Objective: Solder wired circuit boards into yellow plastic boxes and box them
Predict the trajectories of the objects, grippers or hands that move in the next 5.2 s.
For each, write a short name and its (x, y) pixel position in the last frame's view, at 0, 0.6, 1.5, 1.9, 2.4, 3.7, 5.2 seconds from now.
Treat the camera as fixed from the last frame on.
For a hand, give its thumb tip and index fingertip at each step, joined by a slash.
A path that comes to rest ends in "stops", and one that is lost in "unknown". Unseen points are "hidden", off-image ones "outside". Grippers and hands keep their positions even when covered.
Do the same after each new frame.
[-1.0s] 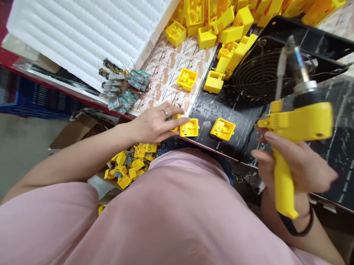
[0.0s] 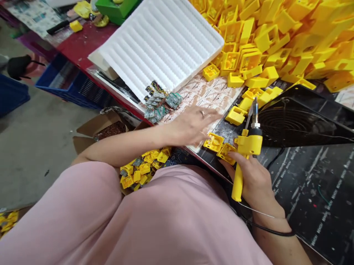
yellow soldering gun: (248, 145) (247, 139) (257, 132) (257, 133) (263, 133) (320, 189) (255, 169)
left hand: (207, 137)/(216, 119) (168, 24)/(162, 23) unknown
right hand: (228, 161)/(229, 155) (214, 155)/(220, 146) (219, 145)/(228, 141) (217, 145)/(226, 142) (219, 145)/(230, 142) outside (250, 177)/(260, 185)

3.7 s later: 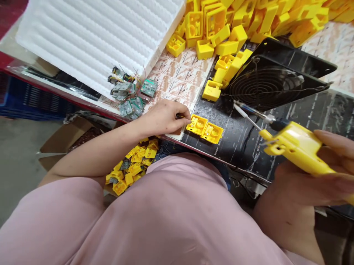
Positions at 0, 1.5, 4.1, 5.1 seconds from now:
yellow soldering gun: (293, 144) (236, 141) hidden (214, 107)
yellow plastic box: (212, 133) (212, 133) (212, 133) (193, 129)
yellow plastic box: (196, 124) (196, 124) (203, 100) (209, 103)
left hand: (185, 120)/(187, 122) (186, 118)/(187, 121) (200, 111)/(210, 85) (173, 117)/(181, 113)
right hand: (324, 178)/(328, 131) (233, 150)/(243, 155) unknown

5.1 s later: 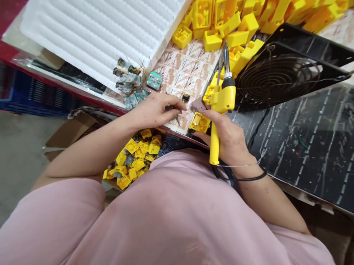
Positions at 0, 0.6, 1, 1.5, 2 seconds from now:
yellow soldering gun: (222, 100) (272, 132) (282, 144) (244, 152) (228, 152)
left hand: (179, 111)/(187, 107) (189, 113)/(192, 113) (189, 118)/(189, 120) (188, 124)/(185, 128) (189, 122)/(188, 126)
right hand: (195, 132)/(197, 113) (259, 156)/(312, 116) (322, 151)/(306, 134) (244, 161)/(257, 149) (230, 161)/(239, 169)

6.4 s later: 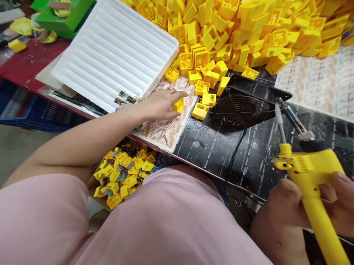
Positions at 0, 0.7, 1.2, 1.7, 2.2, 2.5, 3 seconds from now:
yellow soldering gun: (310, 169) (196, 98) (205, 118) (212, 124) (183, 108) (197, 119) (210, 130)
yellow plastic box: (200, 112) (196, 114) (194, 142) (202, 138) hidden hidden hidden
yellow plastic box: (178, 105) (179, 128) (178, 128) (178, 128) (178, 128) (186, 138) (186, 137)
green wired circuit board: hidden hidden hidden (120, 69) (167, 136) (172, 142) hidden
left hand: (180, 112)/(186, 95) (175, 130)/(182, 119) (121, 97)/(124, 98) (118, 79)/(131, 81) (163, 124)/(165, 128) (174, 132)/(169, 127) (175, 139)/(174, 140)
right hand: (275, 177)/(346, 181) (199, 115)/(192, 113) (196, 138)/(188, 132) (198, 145)/(199, 134) (180, 135)/(175, 123) (186, 145)/(185, 131) (190, 152)/(193, 138)

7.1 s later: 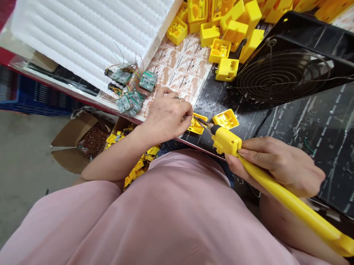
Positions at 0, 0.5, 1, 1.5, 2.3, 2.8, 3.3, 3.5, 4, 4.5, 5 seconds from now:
yellow soldering gun: (226, 142) (273, 137) (230, 96) (209, 65) (233, 43) outside hidden hidden hidden hidden hidden
yellow plastic box: (226, 120) (226, 120) (218, 120) (196, 101) (200, 110) stops
green wired circuit board: hidden hidden hidden hidden (175, 33) (201, 66) (197, 31) (212, 36) (218, 41) (208, 58) (231, 57)
green wired circuit board: hidden hidden hidden hidden (158, 59) (178, 84) (185, 75) (190, 72) (181, 84) (190, 90) (136, 58)
left hand: (189, 113)/(187, 118) (190, 113)/(184, 118) (191, 116)/(191, 117) (128, 59)/(126, 63) (163, 8)/(164, 17) (183, 53)/(184, 61) (182, 55)/(184, 65) (180, 61)/(189, 61) (182, 70)/(173, 89) (183, 87)/(195, 88) (129, 44)/(131, 36)
right hand: (229, 155)/(234, 161) (248, 160)/(253, 131) (223, 130)/(218, 116) (192, 107)/(194, 84) (200, 97)/(209, 72) (204, 65)/(227, 30) unknown

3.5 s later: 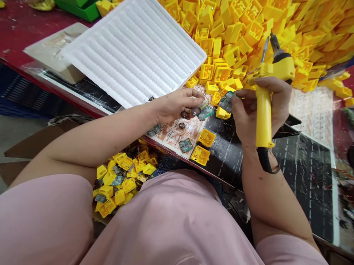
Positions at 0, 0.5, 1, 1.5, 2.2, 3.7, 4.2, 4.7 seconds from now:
yellow soldering gun: (273, 72) (280, 73) (271, 83) (308, 87) (305, 122) (233, 118) (274, 156) (242, 163)
green wired circuit board: (228, 102) (232, 105) (226, 112) (243, 118) (240, 140) hidden hidden hidden
green wired circuit board: (205, 112) (199, 119) (201, 123) (163, 93) (157, 91) stops
left hand: (199, 104)/(204, 105) (202, 111)/(193, 121) (198, 120)/(204, 121) (162, 85)/(162, 80) (221, 135)/(218, 123) (196, 132)/(198, 130) (199, 133)/(196, 134) (200, 134)/(197, 134)
right hand: (232, 95)/(251, 86) (240, 94)/(261, 88) (228, 108)/(246, 96) (252, 111)/(284, 97) (243, 140)/(272, 128) (209, 144)/(216, 127) (264, 181)/(277, 156) (239, 171)/(254, 167)

